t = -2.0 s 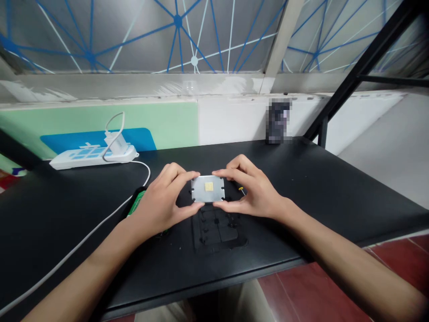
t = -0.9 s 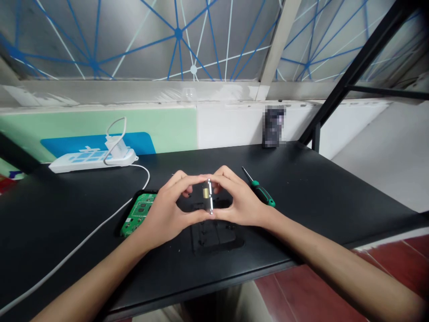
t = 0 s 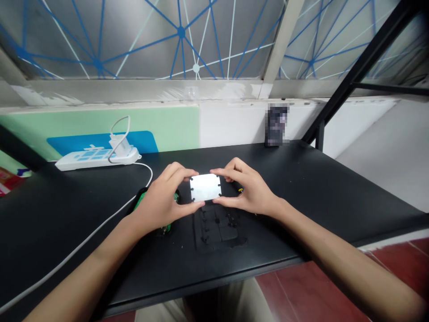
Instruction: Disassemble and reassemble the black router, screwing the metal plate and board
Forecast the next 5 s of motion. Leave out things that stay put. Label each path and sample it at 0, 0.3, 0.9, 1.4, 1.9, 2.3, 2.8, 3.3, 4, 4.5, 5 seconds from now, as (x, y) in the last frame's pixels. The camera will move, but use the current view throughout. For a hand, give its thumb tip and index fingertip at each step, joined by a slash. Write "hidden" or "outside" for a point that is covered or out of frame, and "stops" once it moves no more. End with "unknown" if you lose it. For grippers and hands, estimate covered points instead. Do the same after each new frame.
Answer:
silver metal plate with yellow pad: (206, 187) (205, 187) (205, 187) (207, 189) (207, 198) (213, 196) (209, 191) (209, 189) (215, 202) (217, 217) (217, 218)
left hand: (199, 199)/(197, 177) (198, 199)/(196, 178) (198, 198)/(196, 178) (198, 200)/(198, 180) (204, 204)/(205, 189) (216, 209)/(213, 181) (205, 202)/(202, 178) (200, 201)/(198, 179) (210, 216)/(211, 195) (215, 231)/(212, 213) (219, 232)/(212, 215)
right hand: (216, 201)/(211, 172) (216, 201)/(210, 173) (217, 201)/(211, 173) (217, 204)/(211, 176) (210, 216)/(202, 180) (207, 220)/(202, 186) (213, 205)/(208, 177) (215, 203)/(212, 176) (227, 188)/(219, 168) (227, 175)/(222, 170) (224, 179)/(220, 174)

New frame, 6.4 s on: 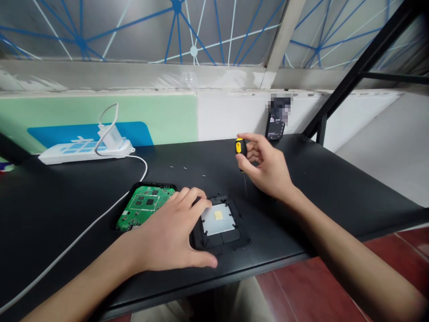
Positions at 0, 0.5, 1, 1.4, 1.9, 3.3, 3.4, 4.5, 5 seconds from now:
yellow and black screwdriver: (241, 158) (237, 158) (236, 160) (235, 167) (236, 167) (240, 165) (239, 165) hidden hidden
small black screw: hidden (224, 192) (223, 193) (224, 207) (219, 205) stops
left hand: (215, 264)/(212, 215) (210, 270)/(211, 223) (208, 269)/(215, 211) (212, 257)/(213, 209) (212, 254)/(215, 211) (210, 255)/(221, 209) (209, 255)/(220, 209) (209, 252)/(216, 212) (209, 257)/(211, 200)
right hand: (238, 157)/(238, 139) (242, 153)/(251, 132) (244, 152)/(252, 134) (241, 153)/(242, 141) (242, 154)/(244, 141) (242, 154)/(246, 140) (243, 154)/(246, 140) (239, 176)/(237, 146) (223, 174)/(224, 149)

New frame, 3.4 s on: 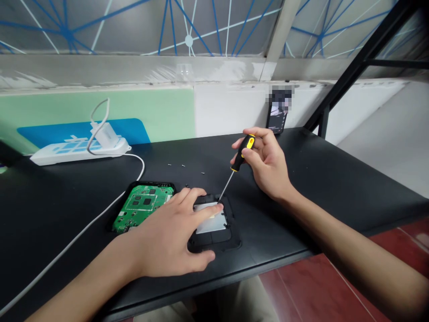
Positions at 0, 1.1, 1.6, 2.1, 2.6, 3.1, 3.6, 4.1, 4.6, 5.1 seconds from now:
yellow and black screwdriver: (239, 161) (235, 167) (227, 166) (223, 170) (222, 170) (227, 167) (229, 170) (226, 168) (229, 170) (229, 170)
small black screw: (218, 203) (220, 204) (219, 205) (219, 205) (219, 211) (220, 212) (220, 214) stops
left hand: (209, 255)/(220, 207) (209, 252)/(215, 210) (209, 257)/(211, 198) (211, 257)/(215, 199) (213, 257)/(212, 199) (212, 259)/(210, 201) (213, 258)/(210, 200) (212, 258)/(209, 198) stops
right hand: (242, 149)/(246, 134) (238, 172)/(236, 140) (221, 171)/(222, 144) (225, 161)/(214, 139) (225, 157)/(216, 128) (236, 150)/(223, 128) (237, 154)/(227, 131) (235, 151)/(222, 129) (238, 154)/(225, 128) (243, 150)/(224, 130)

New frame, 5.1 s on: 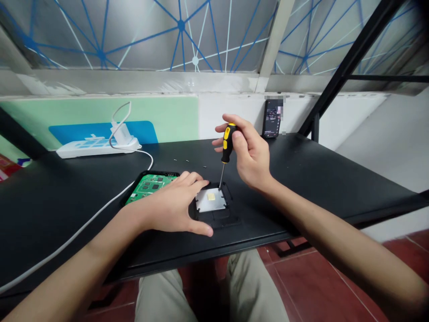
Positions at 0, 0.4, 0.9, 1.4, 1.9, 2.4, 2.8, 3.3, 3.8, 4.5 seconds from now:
yellow and black screwdriver: (227, 151) (226, 151) (227, 152) (228, 151) (226, 152) (223, 153) (225, 155) (220, 151) (223, 150) (214, 149)
left hand: (213, 233)/(211, 184) (213, 233)/(210, 184) (213, 232)/(211, 184) (213, 233)/(212, 184) (213, 234)/(211, 184) (212, 234)/(210, 186) (211, 232)/(211, 187) (209, 225)/(204, 186) (210, 225)/(205, 183) (179, 158)/(182, 159)
right hand: (237, 133)/(222, 118) (236, 134)/(222, 122) (238, 133)/(222, 120) (240, 133)/(223, 121) (227, 136)/(220, 121) (220, 140)/(212, 127) (224, 143)/(217, 129) (215, 140)/(213, 125) (221, 141)/(216, 123) (218, 141)/(223, 130)

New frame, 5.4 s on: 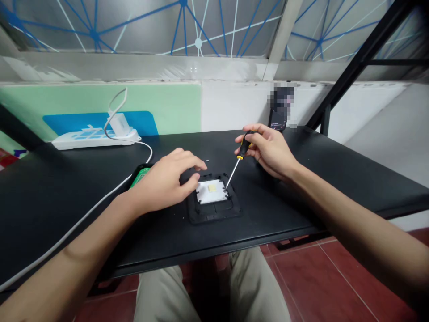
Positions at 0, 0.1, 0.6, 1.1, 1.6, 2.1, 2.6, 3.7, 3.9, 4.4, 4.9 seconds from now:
left hand: (197, 176)/(205, 172) (201, 182)/(210, 179) (206, 188)/(213, 186) (206, 189)/(213, 189) (217, 206)/(227, 203) (216, 206)/(229, 202) (216, 205)/(223, 201) (204, 225)/(208, 178) (206, 224)/(209, 178) (211, 223)/(212, 176) (212, 223)/(212, 177)
right hand: (244, 136)/(245, 130) (245, 141)/(246, 134) (243, 143)/(244, 138) (244, 142)/(245, 137) (243, 141)/(246, 136) (243, 138)/(247, 132) (252, 136)/(252, 122) (222, 148)/(222, 117) (253, 127)/(232, 121) (240, 137)/(237, 117) (245, 137)/(240, 124)

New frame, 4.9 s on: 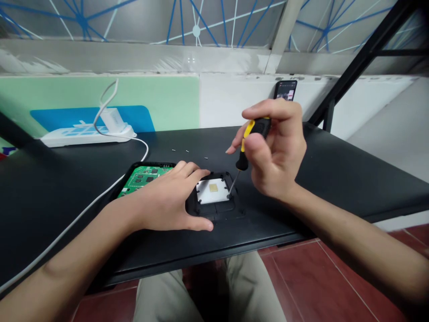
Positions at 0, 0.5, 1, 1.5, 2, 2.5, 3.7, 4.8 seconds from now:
right hand: (249, 133)/(243, 117) (251, 127)/(236, 109) (255, 126)/(236, 103) (265, 124)/(241, 103) (264, 126)/(241, 107) (260, 127)/(239, 104) (240, 135)/(241, 107) (255, 132)/(236, 115)

